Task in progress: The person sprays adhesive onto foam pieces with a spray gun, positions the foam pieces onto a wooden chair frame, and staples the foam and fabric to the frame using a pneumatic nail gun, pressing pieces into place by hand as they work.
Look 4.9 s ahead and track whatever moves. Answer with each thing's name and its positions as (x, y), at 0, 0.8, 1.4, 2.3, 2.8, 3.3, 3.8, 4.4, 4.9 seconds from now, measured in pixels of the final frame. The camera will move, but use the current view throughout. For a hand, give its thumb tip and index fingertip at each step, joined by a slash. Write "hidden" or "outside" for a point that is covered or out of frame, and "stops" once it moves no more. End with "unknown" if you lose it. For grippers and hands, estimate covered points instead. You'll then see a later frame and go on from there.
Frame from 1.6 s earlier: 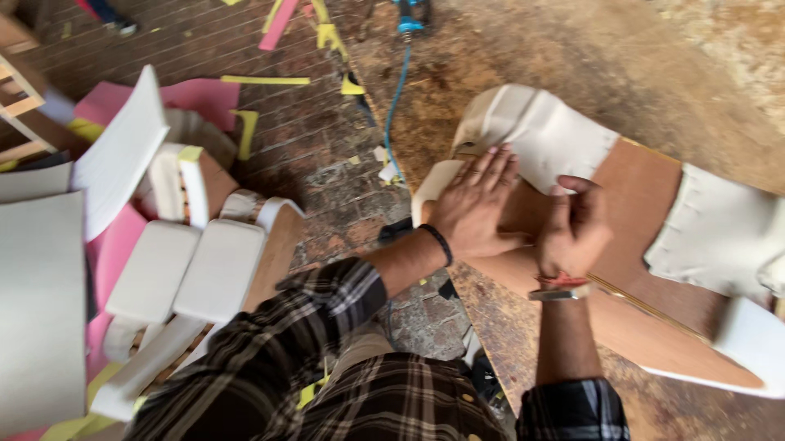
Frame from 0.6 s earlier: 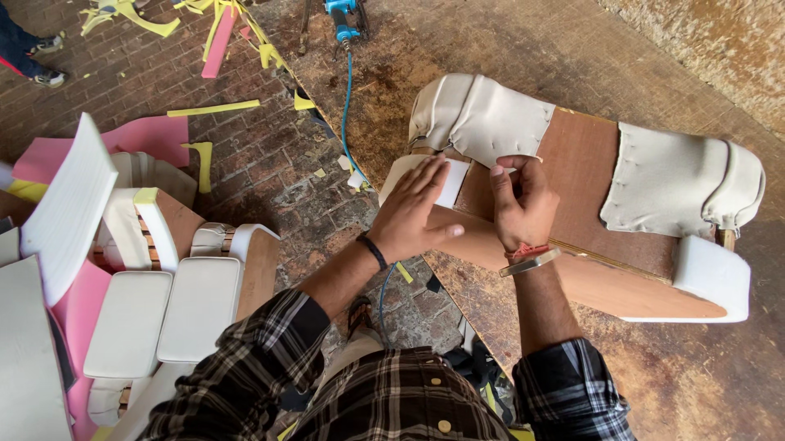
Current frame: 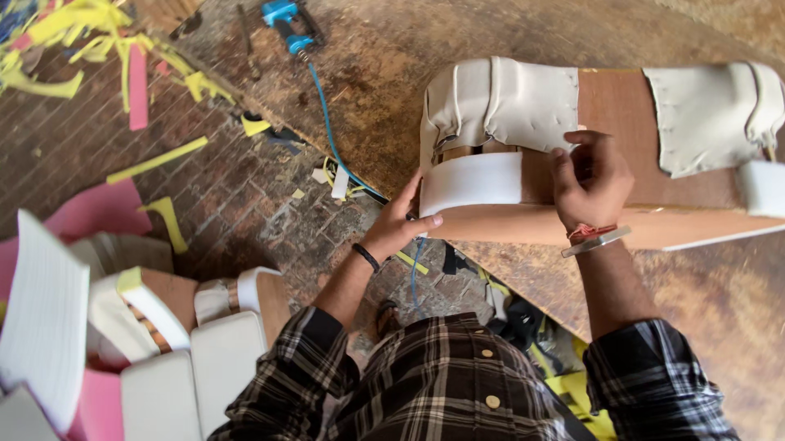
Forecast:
wooden chair frame with white upholstery: (607, 153) (698, 264) (688, 279) stops
long flat metal blade: (248, 43) (248, 43) (248, 43) (248, 43) (248, 43) (248, 43) (248, 43) (262, 55) (438, 139)
left hand: (443, 220)/(420, 168) outside/(611, 393) (704, 301)/(737, 301) (436, 210)/(445, 187) (264, 154)/(281, 149) (199, 103)/(216, 100) (189, 66)/(198, 62) (183, 82)/(199, 82) (286, 177)/(303, 180)
right hand: (563, 150)/(571, 142) outside (673, 358)/(759, 352) (445, 216)/(425, 196) (257, 128)/(238, 157) (173, 69)/(160, 90) (265, 90)/(279, 84) (285, 118)/(287, 116) (405, 226)/(409, 220)

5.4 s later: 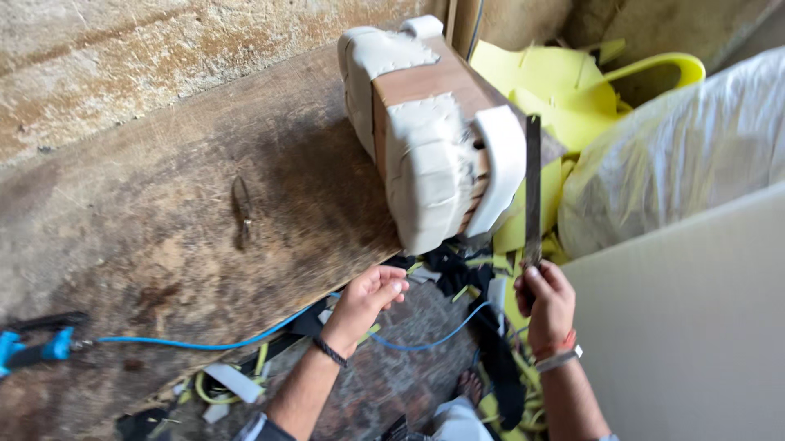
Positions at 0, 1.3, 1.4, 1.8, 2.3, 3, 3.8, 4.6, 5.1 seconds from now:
long flat metal blade: (532, 196) (478, 138) (477, 142) (487, 141) (471, 160) (467, 161) (457, 182) (481, 194) (470, 135)
left hand: (397, 284)/(405, 275) (433, 132)/(429, 136) stops
right hand: (530, 268)/(522, 264) (499, 201)/(499, 200) (500, 208)/(501, 207) (500, 210)/(503, 207) (490, 220)/(492, 218) (486, 220)/(486, 216) (479, 229)/(479, 228) (480, 232)/(477, 230) (470, 196)/(476, 199)

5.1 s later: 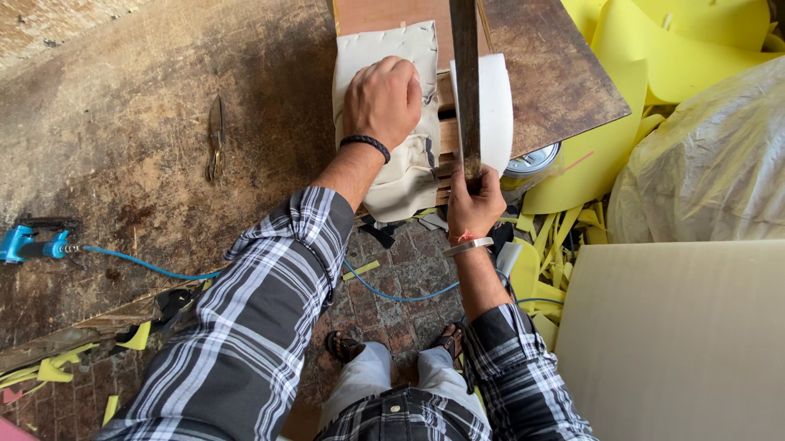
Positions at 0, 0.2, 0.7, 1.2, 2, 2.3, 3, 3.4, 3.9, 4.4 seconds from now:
long flat metal blade: (466, 86) (514, 133) (483, 183) (531, 118) (575, 130) (632, 151) (570, 149) (505, 125) (347, 5) outside
left hand: (412, 76)/(407, 83) (413, 76)/(408, 85) (411, 79)/(406, 86) (411, 82)/(407, 89) (406, 85)/(401, 89) (405, 83)/(403, 88) (406, 72)/(404, 71) (368, 49)/(369, 32) (389, 71)/(401, 67) (383, 126)/(394, 128)
right hand: (461, 168)/(470, 173) (474, 204)/(480, 209) (457, 206)/(456, 212) (470, 190)/(470, 194) (493, 181)/(488, 179) (511, 192)/(503, 203) (467, 217)/(461, 223) (470, 226)/(466, 224) (471, 188)/(458, 176) (477, 209)/(483, 181)

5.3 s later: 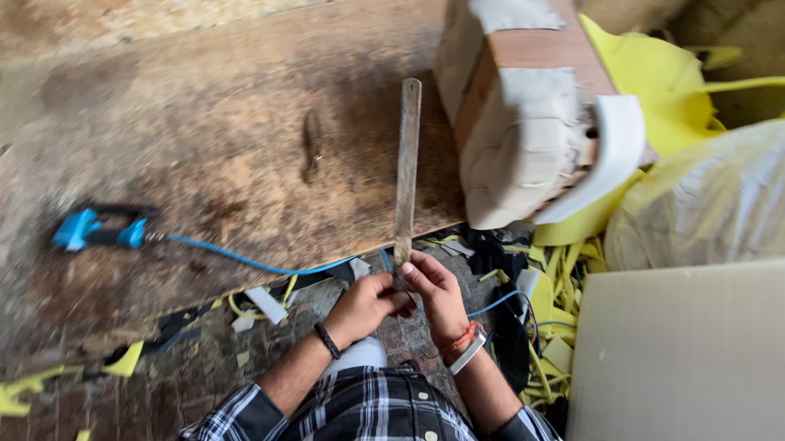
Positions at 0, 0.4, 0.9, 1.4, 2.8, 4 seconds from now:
long flat metal blade: (406, 181) (150, 212) (52, 279) (72, 271) (152, 249) (152, 249)
blue pneumatic staple gun: (103, 228) (103, 228) (103, 228) (145, 236) (564, 324) (564, 236)
left hand: (405, 296)/(412, 294) (230, 273)/(239, 263) (113, 329)/(123, 324) (126, 325)/(134, 322) (461, 242)/(466, 239) (538, 133)/(539, 124)
right hand: (409, 268)/(401, 259) (266, 259)/(263, 258) (126, 262)/(123, 239) (178, 258)/(166, 233) (533, 325)/(540, 323) (531, 248)/(535, 248)

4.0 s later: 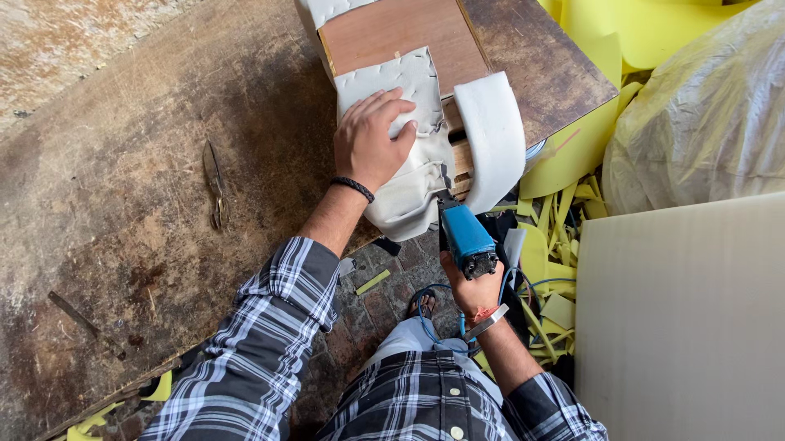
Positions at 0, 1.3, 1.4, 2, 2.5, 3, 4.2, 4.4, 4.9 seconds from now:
blue pneumatic staple gun: (467, 243) (484, 220) (484, 215) (486, 227) (479, 212) (488, 218) (470, 222) (361, 214) (41, 379)
left hand: (410, 123)/(409, 110) (413, 118)/(411, 106) (413, 119)/(411, 107) (418, 117)/(416, 106) (406, 112)/(416, 103) (407, 115)/(420, 107) (380, 164)/(381, 138) (341, 254)/(314, 212) (100, 398)/(20, 402)
right hand: (443, 255)/(454, 250) (471, 240)/(477, 242) (474, 237)/(477, 231) (470, 245)/(476, 239) (472, 235)/(477, 226) (476, 240)/(486, 229) (460, 249)/(455, 224) (364, 240)/(344, 209) (90, 364)/(84, 354)

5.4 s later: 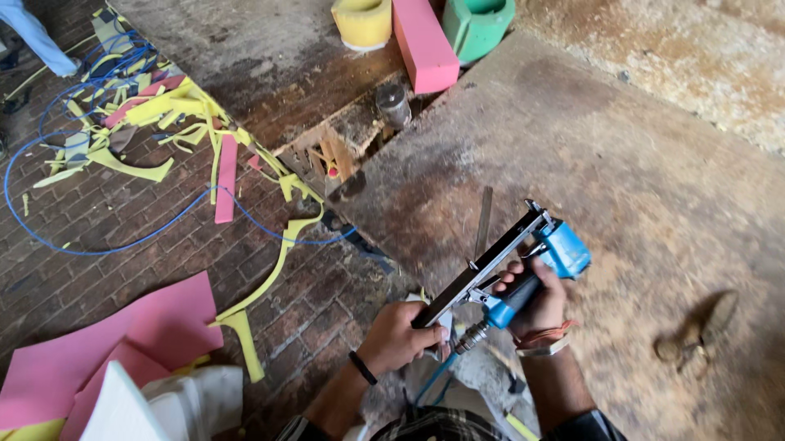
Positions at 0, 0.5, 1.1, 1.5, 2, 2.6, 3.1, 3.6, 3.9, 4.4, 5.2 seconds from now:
blue pneumatic staple gun: (525, 267) (475, 148) (473, 149) (486, 147) (487, 158) (475, 180) (465, 188) (452, 194) (456, 234) (443, 257) (406, 210)
strip of staples: hidden hidden hidden hidden hidden (506, 59) (409, 90) (429, 140) (436, 185) (401, 196) hidden
left hand: (443, 328)/(434, 331) (367, 162)/(383, 185) (424, 93)/(423, 95) (503, 51)/(506, 54) (501, 65)/(499, 69) (499, 56)/(502, 53) (414, 69)/(429, 86) (432, 138)/(443, 135) (438, 188)/(443, 183) (406, 198)/(419, 180) (378, 172)/(406, 151)
right hand: (535, 259)/(517, 251) (497, 145)/(481, 157) (493, 140)/(479, 147) (508, 140)/(491, 148) (508, 152)/(491, 159) (496, 175)/(481, 179) (481, 183)/(466, 188) (459, 188)/(449, 196) (464, 230)/(452, 234) (453, 253)/(437, 255) (420, 222)/(414, 225)

